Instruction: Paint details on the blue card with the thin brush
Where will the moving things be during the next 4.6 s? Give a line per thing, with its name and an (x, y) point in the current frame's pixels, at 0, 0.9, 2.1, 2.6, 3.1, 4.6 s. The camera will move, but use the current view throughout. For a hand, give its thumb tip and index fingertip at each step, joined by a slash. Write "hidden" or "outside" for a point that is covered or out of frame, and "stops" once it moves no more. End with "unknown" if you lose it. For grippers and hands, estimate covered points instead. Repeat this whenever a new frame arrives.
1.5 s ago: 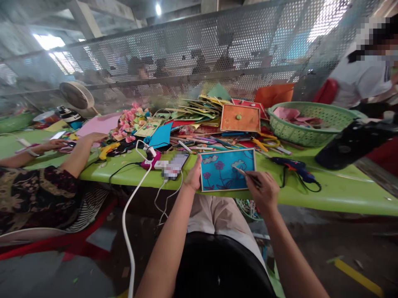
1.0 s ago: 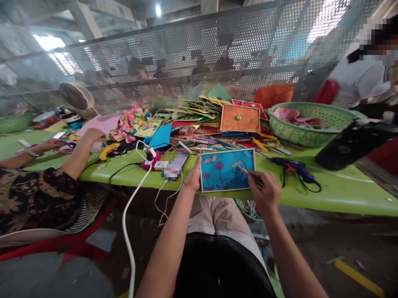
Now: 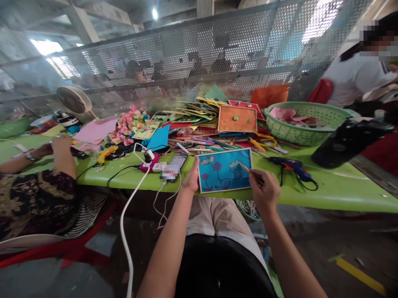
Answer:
thin paintbrush: (249, 172) (251, 173) (247, 173) (246, 172) (247, 172) (242, 176)
right hand: (250, 173)/(248, 173) (251, 174)/(250, 174) (247, 175)/(246, 175) (246, 174)/(245, 174) (247, 174)/(246, 174) (242, 178)/(240, 178)

